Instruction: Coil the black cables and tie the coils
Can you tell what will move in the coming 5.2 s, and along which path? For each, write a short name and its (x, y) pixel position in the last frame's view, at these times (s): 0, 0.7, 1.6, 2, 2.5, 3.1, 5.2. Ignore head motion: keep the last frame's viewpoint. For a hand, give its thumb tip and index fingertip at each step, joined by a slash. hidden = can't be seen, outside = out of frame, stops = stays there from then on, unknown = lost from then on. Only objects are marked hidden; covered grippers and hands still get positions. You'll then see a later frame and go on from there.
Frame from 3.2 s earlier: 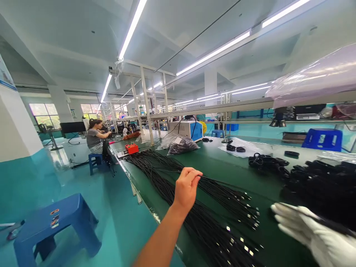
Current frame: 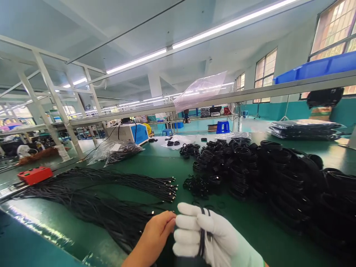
black cable: (202, 237) (191, 240) (186, 253) (198, 239) (196, 233) (197, 254) outside
right hand: (192, 221)/(177, 216) (179, 261)/(172, 254) outside (183, 221)/(171, 213) (174, 231)/(171, 225) (183, 258)/outside (202, 251)/(185, 228)

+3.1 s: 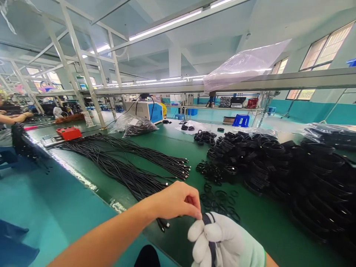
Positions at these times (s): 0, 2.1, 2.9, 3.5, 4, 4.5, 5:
black cable: (209, 230) (204, 239) (208, 219) (206, 224) (208, 220) (208, 222) (205, 228)
left hand: (189, 218)/(185, 217) (186, 223)/(200, 231) (181, 208)/(190, 193) (183, 214)/(191, 208) (179, 211)/(190, 197) (180, 219)/(187, 205) (179, 211)/(188, 213)
right hand: (195, 229)/(180, 234) (226, 230)/(201, 206) (190, 228)/(175, 218) (186, 228)/(172, 224) (188, 215)/(177, 213) (190, 215)/(179, 214) (184, 235)/(177, 236)

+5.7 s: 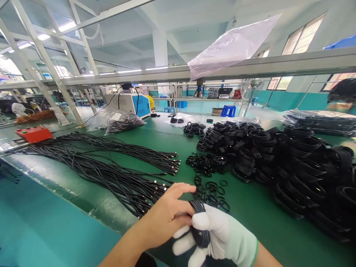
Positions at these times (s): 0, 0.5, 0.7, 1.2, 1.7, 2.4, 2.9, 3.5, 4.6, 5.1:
black cable: (200, 225) (227, 184) (222, 187) (212, 199) (209, 208) (195, 209) (213, 210) (203, 211) (190, 203) (189, 203)
small black elastic band: hidden hidden hidden (191, 198) (189, 226) (200, 225) (201, 224) hidden hidden hidden
left hand: (176, 215)/(186, 222) (182, 209)/(186, 210) (182, 205)/(184, 210) (179, 194)/(175, 203) (165, 234)/(179, 244) (189, 239)/(187, 209) (175, 217)/(178, 228) (177, 195)/(193, 196) (162, 197)/(174, 183) (166, 196)/(181, 188)
right hand: (182, 222)/(167, 218) (207, 175)/(202, 172) (199, 181)/(197, 176) (196, 201)/(186, 193) (194, 209)/(185, 207) (174, 225)/(168, 196) (195, 237)/(185, 202) (186, 230)/(183, 223) (172, 206)/(170, 193) (177, 223)/(169, 195)

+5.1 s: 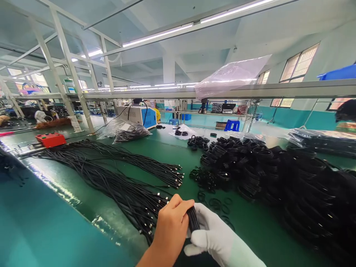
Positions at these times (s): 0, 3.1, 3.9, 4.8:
black cable: hidden (204, 228) (229, 186) (221, 241)
left hand: (169, 211)/(184, 203) (181, 212)/(188, 216) (181, 189)/(184, 193) (194, 225)/(192, 236)
right hand: (181, 241)/(172, 210) (190, 237)/(176, 256) (273, 203)/(261, 208) (215, 215)/(202, 217)

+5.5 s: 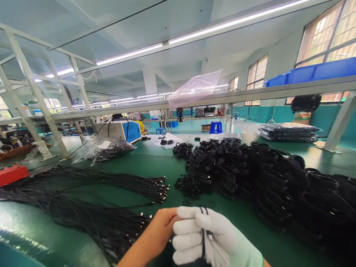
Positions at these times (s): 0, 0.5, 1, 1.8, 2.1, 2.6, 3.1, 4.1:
black cable: (204, 236) (196, 251) (198, 233) (195, 235) (199, 219) (191, 261) (195, 227) (190, 262)
left hand: (169, 213)/(170, 228) (181, 238)/(169, 244) (157, 232)/(161, 239) (160, 220)/(163, 229) (167, 243)/(171, 253) (173, 258)/(165, 255) (155, 231)/(160, 242) (169, 243)/(165, 250)
right hand: (191, 221)/(181, 221) (181, 234)/(168, 240) (187, 218)/(177, 214) (181, 220)/(170, 209) (180, 209)/(175, 201) (170, 265)/(156, 264) (182, 216)/(171, 205) outside

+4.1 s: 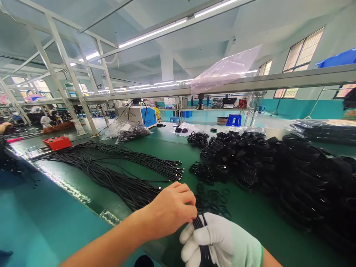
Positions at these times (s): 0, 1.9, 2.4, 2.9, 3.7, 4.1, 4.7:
black cable: (202, 236) (201, 235) (193, 230) (195, 222) (196, 225) (196, 226) (198, 231)
left hand: (183, 217)/(179, 222) (183, 229)/(196, 232) (179, 219)/(189, 229) (178, 213)/(191, 222) (176, 218)/(184, 209) (170, 216)/(179, 215) (177, 218)/(177, 215)

